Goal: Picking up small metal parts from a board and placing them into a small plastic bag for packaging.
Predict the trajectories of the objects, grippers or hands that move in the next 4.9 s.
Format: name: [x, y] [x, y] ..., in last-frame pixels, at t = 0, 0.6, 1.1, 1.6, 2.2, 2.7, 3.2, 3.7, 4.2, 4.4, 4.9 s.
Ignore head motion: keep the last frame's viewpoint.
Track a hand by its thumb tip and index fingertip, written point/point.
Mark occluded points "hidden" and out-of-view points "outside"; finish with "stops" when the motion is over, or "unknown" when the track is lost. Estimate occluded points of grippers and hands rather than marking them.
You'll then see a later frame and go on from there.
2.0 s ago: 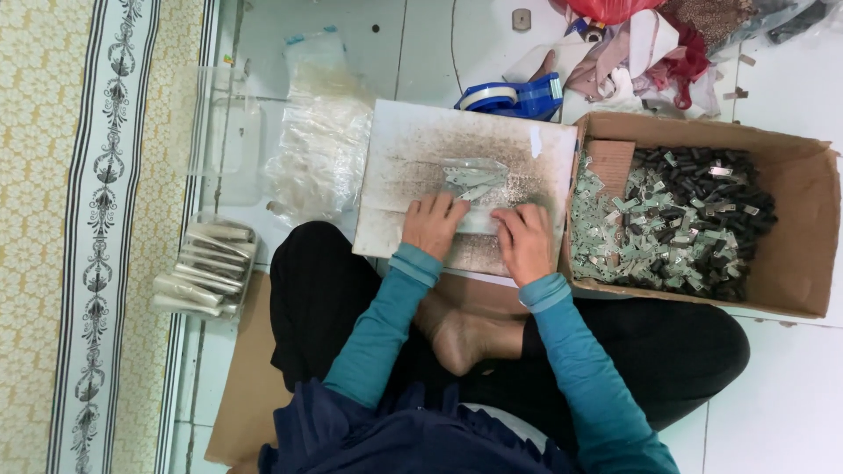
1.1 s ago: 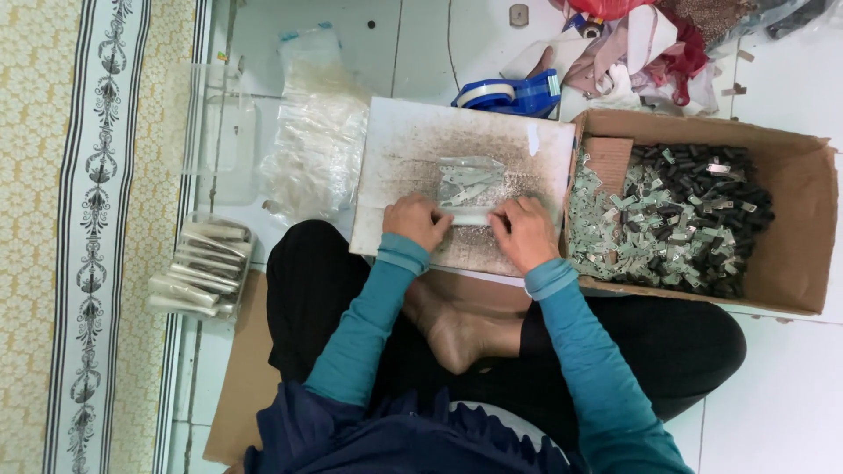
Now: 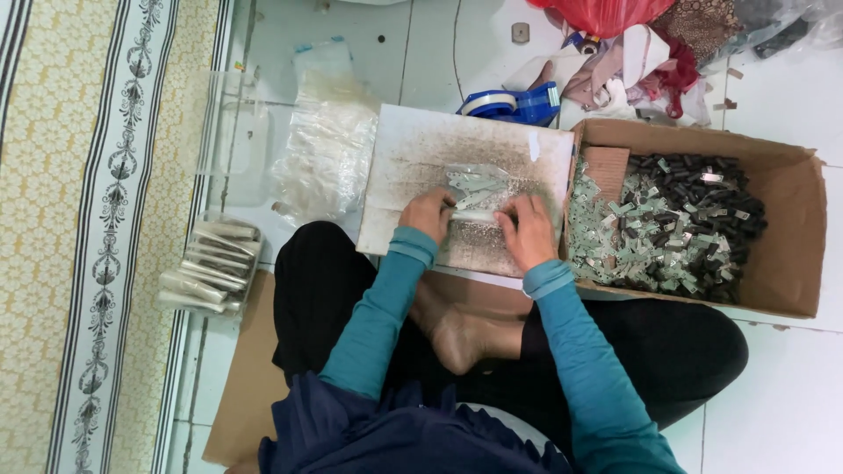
strip of clear tape: hidden hidden hidden hidden hidden [532, 95] [562, 85] [553, 91] [575, 83] [566, 85] [458, 182]
left hand: [449, 209]/[452, 203] [456, 215]/[453, 211] [463, 202]/[452, 206] stops
right hand: [496, 215]/[508, 210] [497, 216]/[499, 208] [501, 201]/[512, 201] [535, 143]/[540, 139] [542, 93]/[541, 92] [545, 87]/[543, 92] [568, 83]/[573, 70] [559, 90]/[563, 77] [578, 75]/[590, 60] [554, 94]/[567, 70] [479, 210]/[462, 183]

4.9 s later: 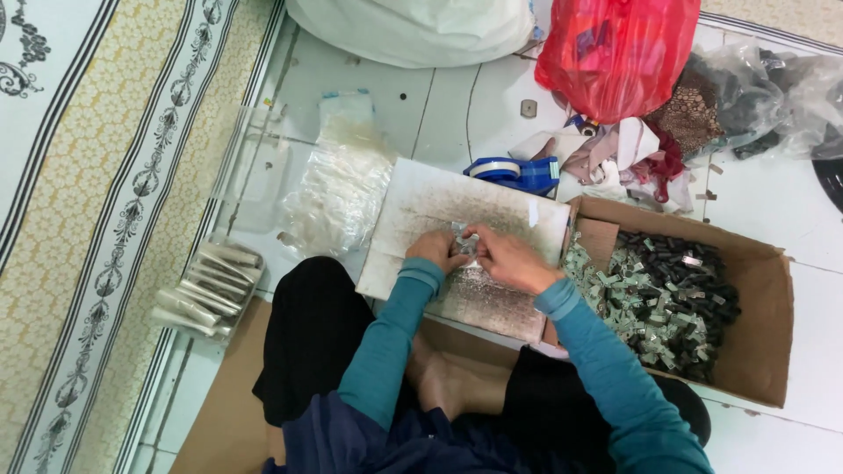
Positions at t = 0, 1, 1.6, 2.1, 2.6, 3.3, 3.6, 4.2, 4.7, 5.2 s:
small clear plastic bag of metal parts: [465, 245] [471, 254] [283, 267] [205, 277] stops
left hand: [469, 258]/[451, 256] [473, 251]/[448, 259] [209, 296]/[192, 286] [210, 304]/[171, 293] [281, 280]/[255, 258] [507, 310]/[525, 299] [569, 306]/[585, 299] [545, 292]/[552, 274] [540, 305]/[545, 303] [562, 305]/[568, 295]
right hand: [481, 266]/[467, 239] [472, 277]/[475, 260] [293, 268]/[300, 264] [224, 271]/[217, 256] [299, 262]/[292, 238] [558, 314]/[551, 300] [638, 309]/[638, 295] [598, 311]/[591, 306] [611, 303]/[602, 297] [596, 312]/[593, 301]

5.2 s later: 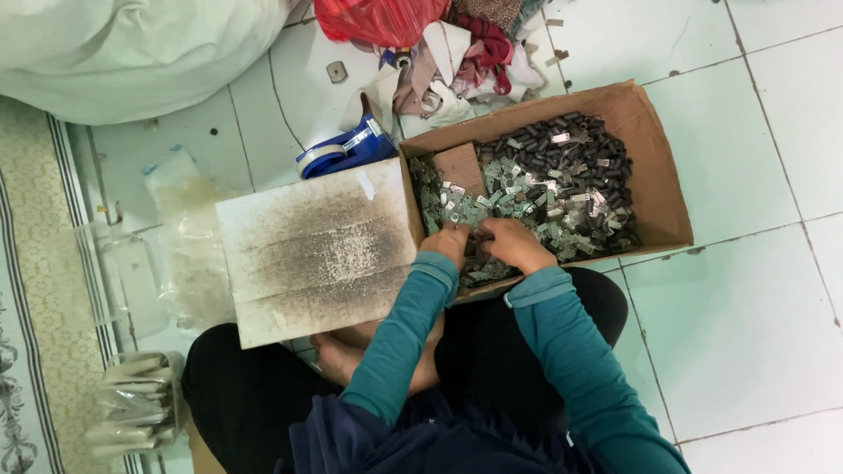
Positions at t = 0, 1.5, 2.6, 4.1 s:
small silver metal parts: [473, 236] [372, 243] [357, 239] [358, 231]
left hand: [458, 250]/[462, 236] [373, 266]/[367, 245] [366, 266]/[355, 251] [402, 264]/[388, 241]
right hand: [484, 244]/[481, 233] [370, 242]/[357, 229] [357, 240]/[344, 224] [443, 232]/[442, 232]

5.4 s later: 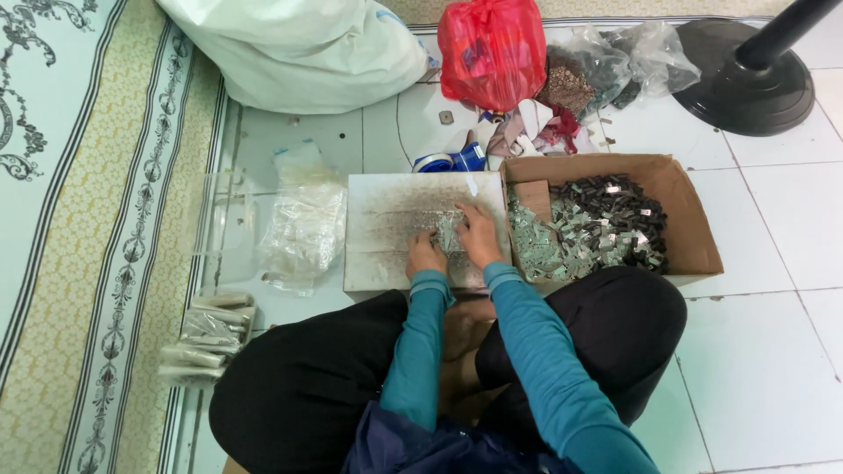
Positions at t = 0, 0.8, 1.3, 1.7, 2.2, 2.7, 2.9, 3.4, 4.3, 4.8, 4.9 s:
small silver metal parts: hidden hidden hidden hidden hidden [529, 211] [480, 215] [467, 212] hidden hidden hidden
small silver metal parts: hidden hidden hidden hidden hidden hidden hidden hidden [527, 223] [517, 216] [498, 222]
left hand: [433, 245]/[433, 233] [441, 240]/[441, 229] [438, 240]/[440, 230] [477, 213]/[479, 207] [506, 229]/[513, 225] [509, 203]/[507, 193] [478, 210]/[473, 203] [457, 219]/[458, 208] [518, 226]/[521, 218] [514, 224]/[511, 217] [498, 226]/[492, 218]
right hand: [457, 224]/[456, 201] [453, 220]/[446, 208] [452, 218]/[451, 208] [517, 197]/[513, 191] [517, 239]/[514, 236] [524, 204]/[526, 201] [481, 217]/[480, 209] [491, 212]/[485, 204] [543, 225]/[534, 224] [523, 198]/[519, 186] [506, 201]/[500, 187]

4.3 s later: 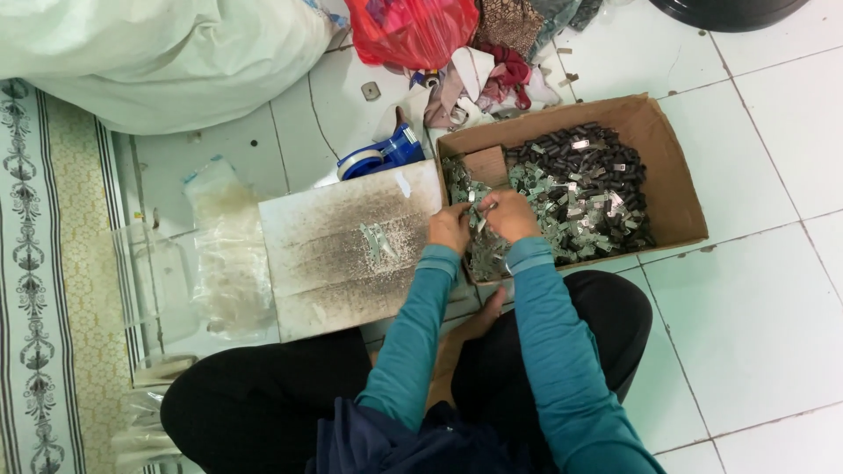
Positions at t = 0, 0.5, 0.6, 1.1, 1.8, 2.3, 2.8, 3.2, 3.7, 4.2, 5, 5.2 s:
small silver metal parts: [474, 211] [449, 222] [428, 235] [404, 234] hidden hidden hidden hidden hidden hidden hidden hidden
left hand: [466, 215]/[468, 204] [449, 230]/[446, 220] [430, 236]/[425, 226] [409, 240]/[406, 224] [472, 225]/[469, 211] [456, 226]/[449, 204] [391, 253]/[381, 234] [468, 213]/[477, 200] [462, 212]/[466, 201] [470, 205]/[464, 200] [475, 208]/[469, 207] [463, 206]/[460, 208]
right hand: [490, 214]/[481, 212] [449, 204]/[444, 189] [429, 211]/[420, 196] [477, 192]/[474, 184] [486, 218]/[485, 217] [458, 215]/[453, 199] [411, 227]/[405, 217] [470, 232]/[472, 230] [481, 214]/[486, 213] [481, 218]/[492, 191] [483, 221]/[487, 186] [477, 218]/[481, 184]

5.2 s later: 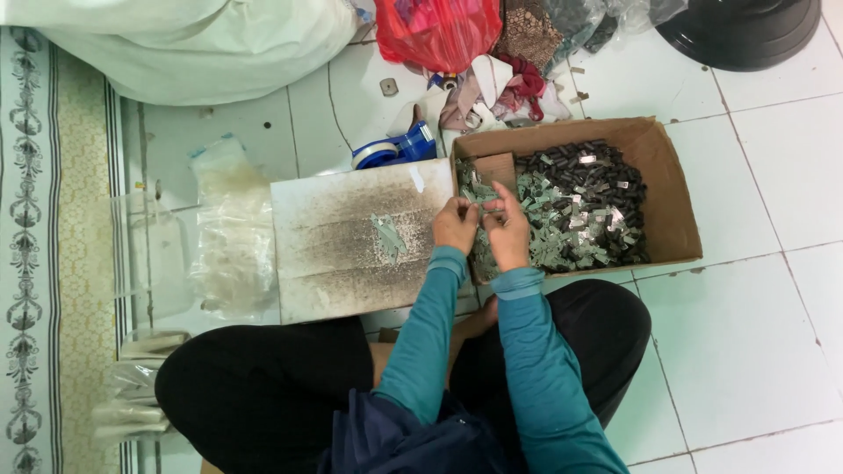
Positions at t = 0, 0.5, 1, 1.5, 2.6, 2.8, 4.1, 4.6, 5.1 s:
small silver metal parts: [477, 201] [393, 239] hidden hidden hidden hidden hidden hidden hidden
small silver metal parts: hidden hidden hidden hidden hidden hidden [480, 192] [400, 230] hidden
left hand: [476, 203]/[471, 206] [391, 246]/[386, 252] [485, 214]/[486, 202] [492, 205]/[492, 197] [390, 247]/[383, 235] [394, 241]/[390, 228] [477, 194]/[476, 184] [395, 240]/[392, 235] [446, 224]/[451, 217]
right hand: [489, 215]/[497, 183] [404, 248]/[395, 222] [493, 200]/[491, 189] [484, 208]/[483, 202] [391, 233]/[387, 214] [404, 223]/[402, 209] [483, 197]/[482, 194] [406, 230]/[404, 223] [461, 198]/[462, 190]

